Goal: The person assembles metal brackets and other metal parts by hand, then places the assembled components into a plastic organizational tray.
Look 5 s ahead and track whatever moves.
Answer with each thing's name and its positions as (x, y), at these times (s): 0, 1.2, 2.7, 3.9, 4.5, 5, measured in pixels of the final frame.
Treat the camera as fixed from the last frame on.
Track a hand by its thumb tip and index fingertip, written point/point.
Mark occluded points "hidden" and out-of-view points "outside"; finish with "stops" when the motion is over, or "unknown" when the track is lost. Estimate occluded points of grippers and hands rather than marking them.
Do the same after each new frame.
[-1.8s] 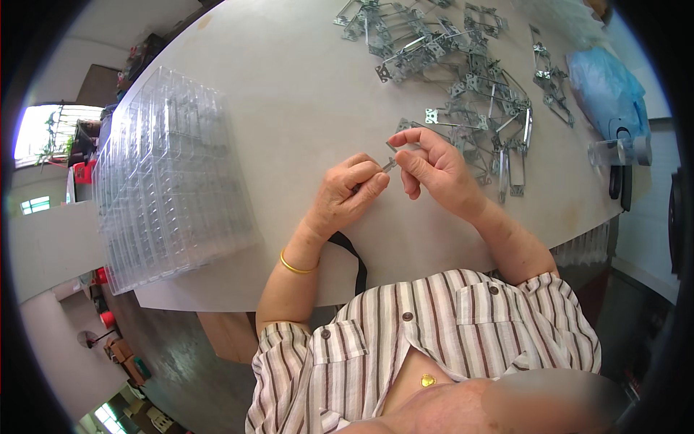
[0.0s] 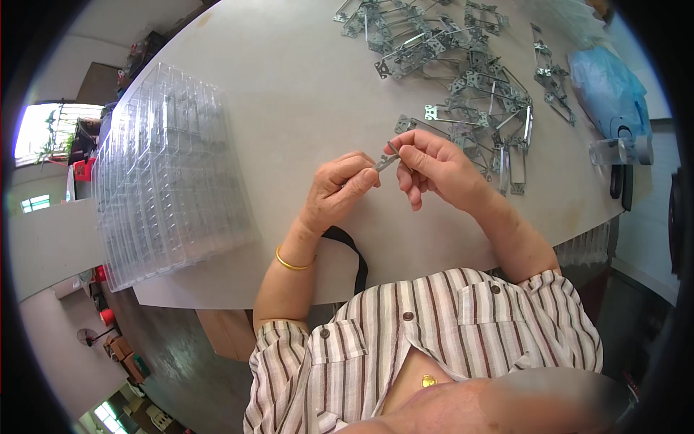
silver metal bracket: (371, 171) (373, 166) (365, 163) (361, 159) (384, 182) (362, 159)
small metal pin tool: (395, 150) (393, 154) (397, 152) (395, 147) (412, 170) (398, 146)
left hand: (373, 171)/(373, 185) (374, 168)/(375, 184) (324, 140)/(355, 141) (362, 159)/(372, 171) (385, 186)/(384, 194) (351, 153)/(363, 168)
right hand: (404, 145)/(392, 153) (402, 160)/(401, 167) (407, 166)/(412, 159) (406, 160)/(405, 148) (407, 149)/(408, 160) (402, 152)/(401, 157)

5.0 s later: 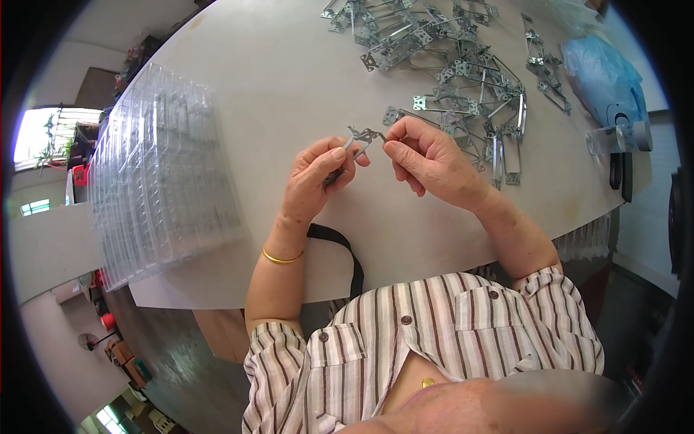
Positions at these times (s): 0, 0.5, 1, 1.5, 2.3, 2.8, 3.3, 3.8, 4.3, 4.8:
silver metal bracket: (348, 153) (347, 153) (359, 164) (361, 165) (348, 153) (360, 161) (360, 148) (353, 148) (351, 160) (356, 156)
small metal pin tool: (385, 139) (383, 140) (390, 156) (416, 127) (381, 147) (380, 138) (390, 137) (381, 152) (376, 142) (380, 145)
left hand: (336, 148)/(350, 163) (342, 151)/(352, 165) (352, 166)/(361, 177) (361, 165)/(365, 183) (345, 151)/(354, 164) (356, 155)/(364, 158) (359, 174)/(360, 120) (346, 166)/(358, 128) (346, 147)/(367, 150) (353, 148)/(368, 154)
right hand: (389, 144)/(389, 150) (390, 142)/(386, 137) (390, 136)/(382, 148) (402, 125)/(403, 134) (390, 158)/(393, 164) (389, 148)/(387, 147) (398, 126)/(395, 133) (391, 136)/(388, 144) (386, 150)/(383, 155) (391, 152)/(387, 155)

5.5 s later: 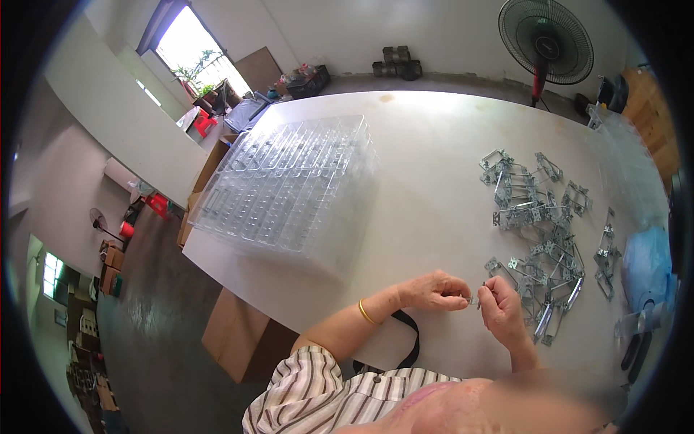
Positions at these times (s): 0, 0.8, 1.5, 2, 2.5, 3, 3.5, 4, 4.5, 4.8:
silver metal bracket: (460, 298) (444, 268) (460, 290) (467, 302) (466, 289) (452, 282) (461, 277) (484, 279) (491, 272) (492, 271)
small metal pin tool: (479, 301) (482, 267) (480, 283) (485, 294) (485, 289) (475, 279) (486, 281) (501, 276) (515, 269) (518, 266)
left hand: (465, 304)/(464, 301) (446, 253)/(459, 273) (462, 290)/(467, 295) (465, 302)/(469, 307) (469, 284)/(469, 296) (459, 271)/(464, 287) (462, 276)/(465, 286) (477, 280)/(480, 283) (472, 269)/(473, 273) (473, 268)/(473, 272)
right hand: (481, 289)/(482, 297) (484, 280)/(481, 277) (483, 291)/(479, 290) (487, 286)/(484, 294) (485, 291)/(483, 297) (481, 284)/(474, 290) (489, 289)/(487, 294) (503, 279)/(499, 277) (519, 273)/(518, 270) (524, 270)/(521, 269)

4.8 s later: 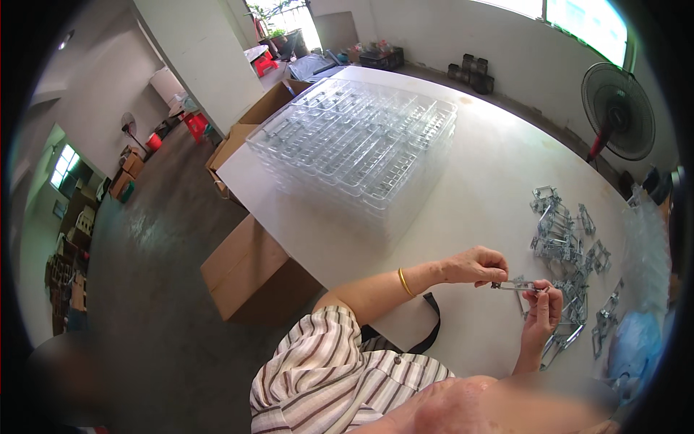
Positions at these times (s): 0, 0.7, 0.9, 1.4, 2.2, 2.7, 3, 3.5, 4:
silver metal bracket: (517, 286) (402, 155) (308, 122) (296, 122) (300, 126) (300, 129) (299, 129) (290, 117) (280, 126)
small metal pin tool: (541, 290) (527, 290) hidden hidden hidden hidden hidden hidden hidden
left hand: (507, 276)/(503, 280) (387, 170)/(384, 168) (301, 131)/(298, 132) (288, 128)/(283, 129) (293, 134)/(288, 136) (293, 142)/(287, 140) (292, 141)/(288, 139) (275, 117)/(275, 118) (259, 133)/(253, 123)
right hand: (545, 294)/(542, 293) (531, 293)/(528, 291) (522, 294)/(518, 295) (513, 298)/(509, 300) (511, 299)/(507, 301) (510, 299)/(506, 301) (510, 299)/(506, 301) (511, 297)/(508, 300) (514, 295)/(512, 298)

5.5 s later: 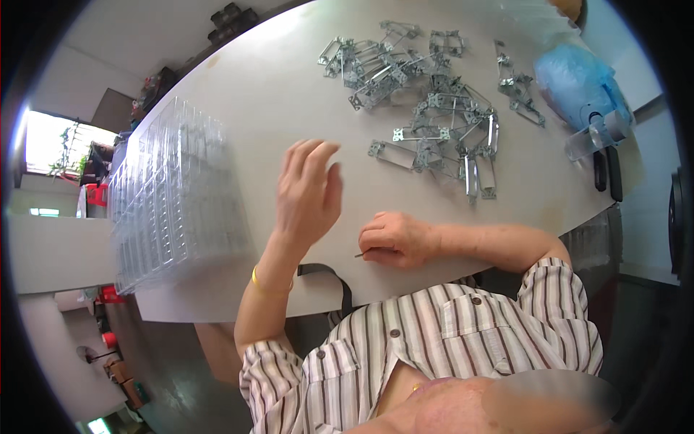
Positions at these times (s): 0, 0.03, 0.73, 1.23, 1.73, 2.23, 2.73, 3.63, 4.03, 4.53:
small metal pin tool: (362, 254) (360, 256) (365, 258) (362, 241) (368, 234) (378, 235) (378, 237) (364, 164) (372, 159) (374, 158)
silver metal bracket: (398, 156) (398, 156) (376, 172) (358, 167) (357, 171) (354, 168) (350, 157) (329, 159) (353, 173) (354, 170)
left hand: (333, 173)/(332, 151) (344, 164)/(343, 141) (354, 175)/(361, 168) (340, 170)/(343, 164) (358, 177)/(347, 160) (362, 176)/(346, 164) (354, 166)/(340, 155) (306, 148)/(352, 153) (334, 162)/(366, 167) (342, 168)/(361, 168)
right hand: (370, 257)/(372, 252) (369, 259)/(371, 253) (374, 261)/(374, 255) (371, 244)/(373, 240) (374, 240)/(376, 237) (380, 230)/(380, 230) (381, 235)/(383, 233) (371, 172)/(371, 172) (380, 164)/(377, 166) (381, 167)/(380, 162)

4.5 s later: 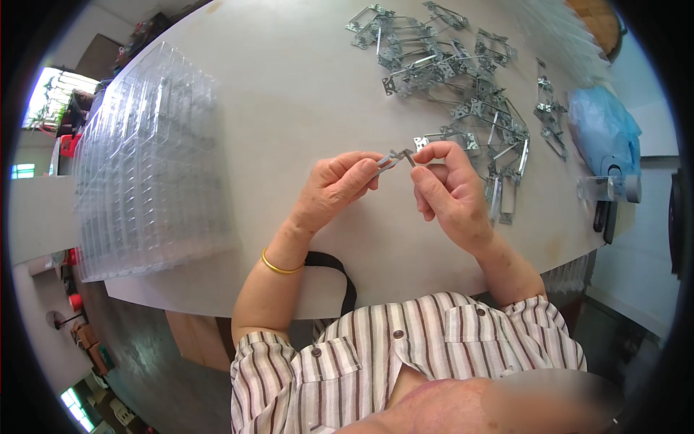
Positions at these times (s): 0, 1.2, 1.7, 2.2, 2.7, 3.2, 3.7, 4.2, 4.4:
small metal pin tool: (411, 159) (419, 197) (409, 163) (404, 163) (406, 163) (420, 193) (407, 163) (401, 165) (401, 167)
silver metal bracket: (382, 166) (387, 198) (369, 169) (372, 171) (377, 172) (386, 192) (374, 166) (376, 174) (372, 173)
left hand: (369, 160)/(387, 163) (394, 201)/(395, 193) (355, 154)/(380, 167) (363, 160)/(380, 169) (370, 168)/(382, 169) (388, 192)/(391, 187) (366, 157)/(382, 164) (381, 176)/(384, 172) (379, 172)/(381, 169)
right hand: (419, 173)/(416, 165) (416, 173)/(414, 181) (418, 165)/(410, 170) (414, 168)/(404, 173) (416, 166)/(407, 161) (417, 165)/(411, 179) (416, 170)/(411, 173) (409, 171)/(402, 181) (409, 170)/(406, 182)

